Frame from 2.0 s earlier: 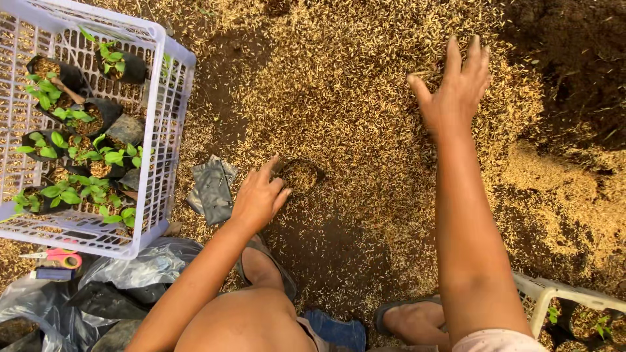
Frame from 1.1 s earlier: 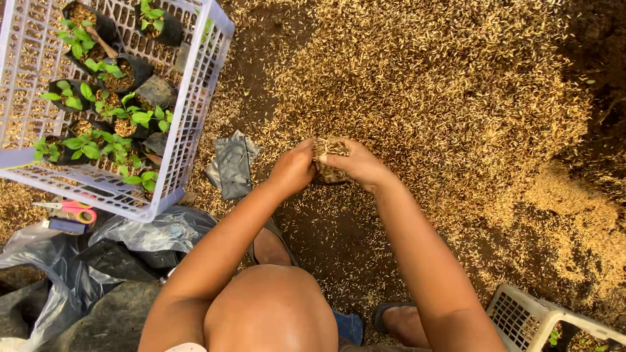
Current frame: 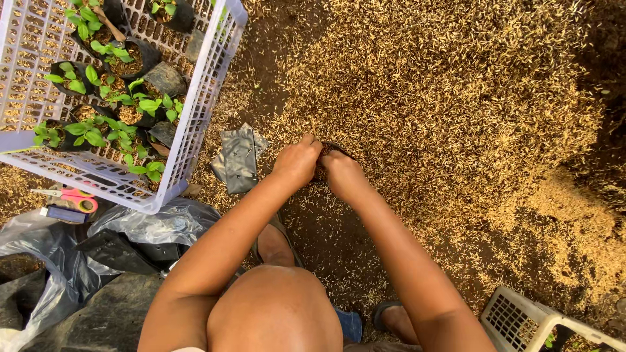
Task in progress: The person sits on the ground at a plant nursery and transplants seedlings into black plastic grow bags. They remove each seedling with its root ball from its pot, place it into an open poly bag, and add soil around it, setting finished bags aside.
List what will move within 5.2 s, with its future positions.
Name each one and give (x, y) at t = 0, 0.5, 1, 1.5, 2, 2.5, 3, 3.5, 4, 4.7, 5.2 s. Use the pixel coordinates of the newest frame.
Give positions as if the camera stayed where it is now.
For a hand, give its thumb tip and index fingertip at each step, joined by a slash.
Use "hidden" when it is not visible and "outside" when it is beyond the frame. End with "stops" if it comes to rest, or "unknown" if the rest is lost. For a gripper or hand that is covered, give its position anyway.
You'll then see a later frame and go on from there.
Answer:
open black poly grow bag: (331, 162) (327, 161) (329, 162) (323, 171) (315, 157) stops
small black plastic seedling pot: (165, 79) (165, 79) (165, 79) (165, 79) (165, 79) (154, 69) (177, 69) (172, 72) (172, 72) (163, 128) (209, 190)
green seedling with root ball: hidden hidden hidden hidden hidden hidden hidden (171, 73) (171, 73) (164, 130) (209, 191)
left hand: (309, 159)/(316, 151) (309, 162)/(314, 150) (318, 148)/(314, 144) (453, 249)/(466, 225) (416, 168)/(433, 131) (158, 72)/(142, 60) (177, 67)/(167, 55) (153, 81)/(146, 79) (158, 81)/(150, 87) (132, 135)/(128, 135) (185, 194)/(182, 189)
right hand: (331, 167)/(322, 166) (332, 173)/(332, 164) (345, 181)/(345, 176) (317, 148)/(316, 134) (408, 123)/(354, 95) (423, 121)/(427, 124) (394, 129)/(391, 125) (386, 133)/(382, 131) (385, 138)/(380, 139) (445, 126)/(451, 117) (325, 148)/(316, 138)

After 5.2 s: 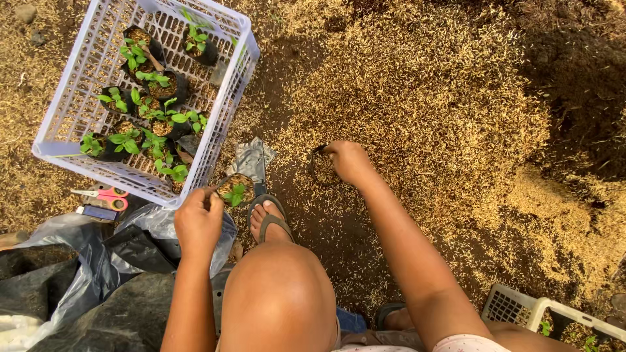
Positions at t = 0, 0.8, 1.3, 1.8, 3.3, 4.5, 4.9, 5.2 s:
small black plastic seedling pot: (235, 192) (384, 111) (372, 91) (367, 30) (466, 88) (451, 84) (442, 78) (436, 74)
green seedling with root ball: (235, 193) (387, 102) (379, 89) (363, 25) (480, 76) (464, 78) (458, 73) (453, 69)
left hand: (214, 194)/(212, 191) (357, 95)/(344, 95) (353, 73)/(342, 69) (324, 20)/(320, 24) (439, 52)/(455, 59) (422, 48)/(423, 49) (420, 53)/(416, 45) (423, 53)/(411, 44)
right hand: (334, 158)/(327, 150) (422, 122)/(426, 105) (327, 229)/(322, 224) outside (445, 119)/(499, 64) (472, 114)/(543, 59) (488, 102)/(494, 99) (475, 93)/(476, 91)

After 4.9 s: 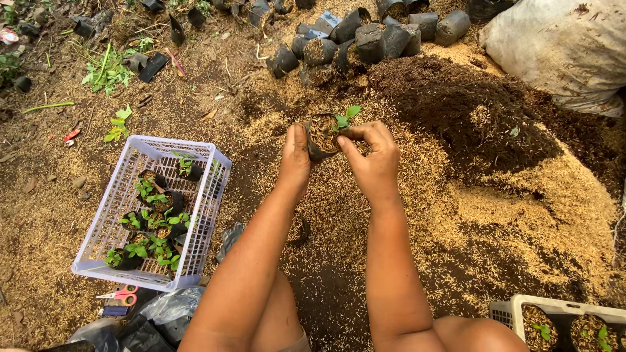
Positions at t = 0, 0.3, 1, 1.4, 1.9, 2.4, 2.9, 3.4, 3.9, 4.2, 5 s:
small black plastic seedling pot: (324, 137) (323, 136) (295, 119) (305, 136) (330, 148) (347, 159) (360, 163) (380, 153) (379, 140) (314, 102) outside
green seedling with root ball: (331, 131) (331, 130) (297, 105) (311, 123) (338, 141) (371, 160) (381, 175) (377, 169) (373, 162) (386, 165) (372, 163)
left hand: (295, 128)/(310, 125) (300, 128)/(307, 125) (266, 114)/(279, 115) (277, 112)/(295, 121) (306, 129)/(325, 140) (324, 148)/(318, 145) (353, 155)/(344, 149) (376, 139)/(368, 138) (372, 109)/(362, 111) (314, 99)/(305, 97) outside
right hand: (344, 140)/(347, 138) (342, 138)/(344, 137) outside (314, 162)/(336, 118) (311, 165)/(345, 118) (374, 147)/(357, 129) (387, 156)/(363, 140) (410, 159)/(374, 131) (407, 158)/(383, 138) (420, 163)/(390, 144) (388, 148)/(371, 145)

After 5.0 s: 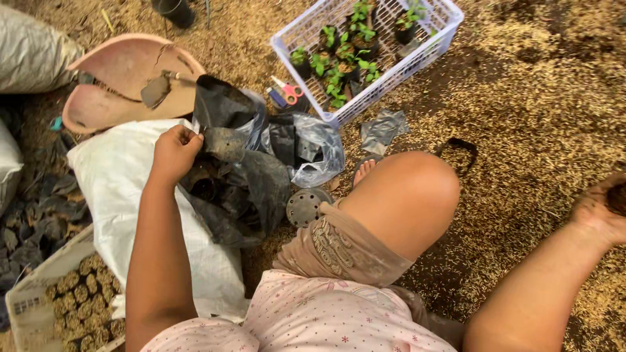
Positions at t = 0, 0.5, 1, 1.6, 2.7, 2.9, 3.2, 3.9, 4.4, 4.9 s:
open black poly grow bag: (456, 157) (456, 157) (456, 157) (441, 190) (451, 177) (446, 180) (446, 179) (445, 180) (447, 185) (448, 186)
green seedling with root ball: (617, 198) (589, 190) (551, 218) (549, 207) (472, 179) (461, 179) (455, 178) (446, 181) (449, 184) (451, 184)
left hand: (200, 137)/(194, 142) (296, 156)/(290, 144) (421, 174)/(434, 165) (432, 190)/(438, 187) (443, 183)/(449, 179) (439, 189)/(443, 185) (435, 188)/(437, 179) (421, 190)/(426, 188) (427, 195)/(422, 193) (432, 202)/(429, 198)
right hand: outside outside/(617, 188) (596, 228)/(548, 203) (590, 219)/(540, 193) (483, 178)/(480, 177) (444, 191)/(468, 173) (446, 199)/(463, 174) (437, 201)/(450, 175) (450, 198)/(467, 183) (451, 201)/(465, 183)

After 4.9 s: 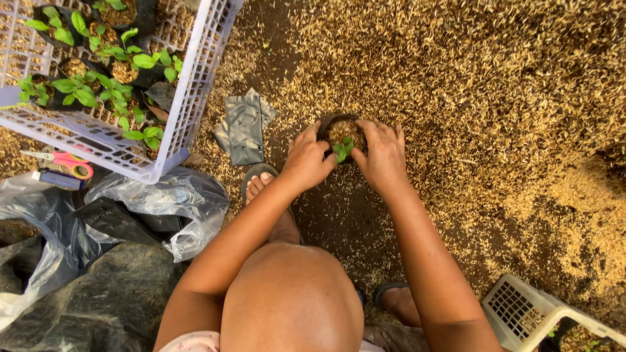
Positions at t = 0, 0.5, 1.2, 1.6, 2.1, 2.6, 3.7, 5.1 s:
left hand: (336, 160)/(331, 154) (324, 153)/(320, 145) (323, 141)/(315, 123) (318, 151)/(315, 139) (318, 146)/(316, 130) (317, 153)/(313, 141) (335, 124)/(335, 117) (325, 122)/(325, 111)
right hand: (353, 152)/(359, 124) (358, 144)/(364, 123) (477, 144)/(510, 117) (413, 152)/(424, 126) (379, 151)/(382, 138) (357, 147)/(365, 129) (497, 152)/(545, 147) (365, 130)/(364, 122)

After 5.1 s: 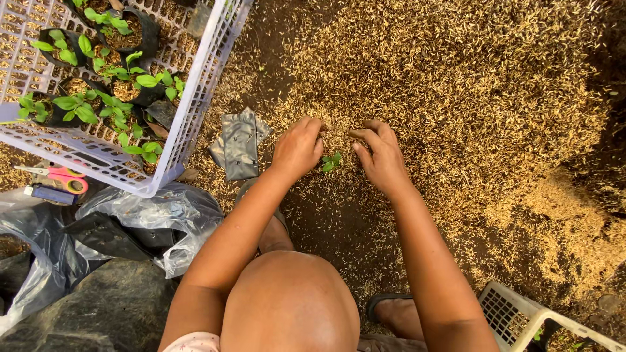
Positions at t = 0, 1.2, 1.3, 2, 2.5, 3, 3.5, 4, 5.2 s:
left hand: (316, 139)/(316, 129) (321, 164)/(304, 136) (319, 165)/(307, 140) (318, 153)/(308, 130) (338, 136)/(344, 129) (353, 151)/(356, 144) (339, 122)/(341, 110) (333, 183)/(334, 175) (313, 152)/(307, 133)
right hand: (353, 147)/(352, 139) (335, 188)/(332, 173) (337, 186)/(334, 173) (329, 190)/(324, 170) (353, 151)/(349, 142) (369, 155)/(359, 150) (361, 159)/(356, 158) (367, 168)/(353, 161) (353, 148)/(348, 142)

